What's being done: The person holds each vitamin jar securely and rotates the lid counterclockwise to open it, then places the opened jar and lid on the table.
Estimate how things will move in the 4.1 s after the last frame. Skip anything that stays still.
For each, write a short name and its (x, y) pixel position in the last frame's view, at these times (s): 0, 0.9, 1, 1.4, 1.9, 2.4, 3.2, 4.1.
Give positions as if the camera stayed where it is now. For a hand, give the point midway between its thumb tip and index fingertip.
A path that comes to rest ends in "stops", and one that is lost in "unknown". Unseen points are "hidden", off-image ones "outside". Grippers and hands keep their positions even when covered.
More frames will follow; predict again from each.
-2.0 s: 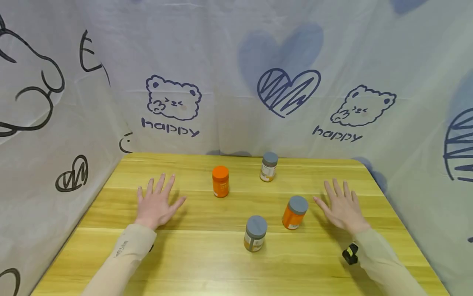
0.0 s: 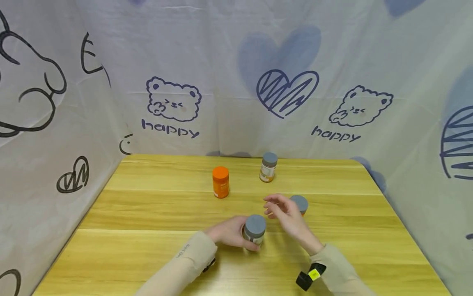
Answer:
gray vitamin jar with white label: (253, 236) (222, 221) stops
gray jar lid with orange and white inside: (255, 224) (226, 211) (227, 211) (228, 211) (229, 215) (233, 210) stops
left hand: (258, 235) (228, 220) stops
right hand: (264, 199) (244, 199) (243, 199) (236, 199) (228, 202) (228, 203) (226, 207) (225, 206)

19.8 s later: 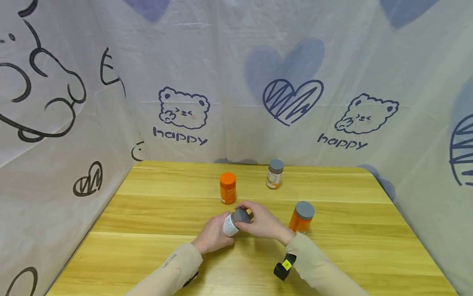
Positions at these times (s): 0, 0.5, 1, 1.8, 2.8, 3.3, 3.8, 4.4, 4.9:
gray vitamin jar with white label: (232, 225) (231, 225) (232, 225) (232, 225) (232, 226) (232, 225) (226, 217) (211, 213) (201, 201)
gray jar lid with orange and white inside: (242, 216) (243, 216) (241, 216) (242, 216) (242, 216) (243, 216) (244, 209) (239, 200) (231, 204)
left hand: (233, 228) (233, 227) (233, 227) (233, 228) (232, 228) (233, 228) (230, 219) (220, 203) (208, 192)
right hand: (234, 214) (233, 214) (231, 214) (233, 209) (233, 211) (234, 212) (236, 205) (232, 195) (227, 198)

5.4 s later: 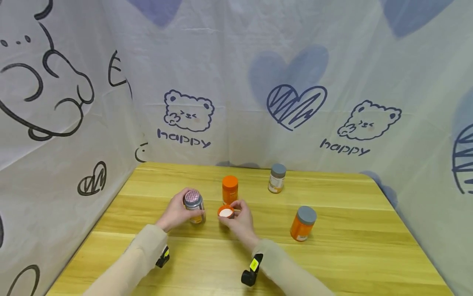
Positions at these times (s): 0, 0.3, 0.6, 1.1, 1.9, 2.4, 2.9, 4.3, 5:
left hand: (202, 200) (202, 203) (201, 207) (200, 212) (200, 214) (198, 212) (197, 212) (193, 206) (207, 163)
right hand: (224, 209) (224, 211) (225, 211) (228, 213) (224, 214) (226, 212) (226, 211) (232, 203) (255, 187)

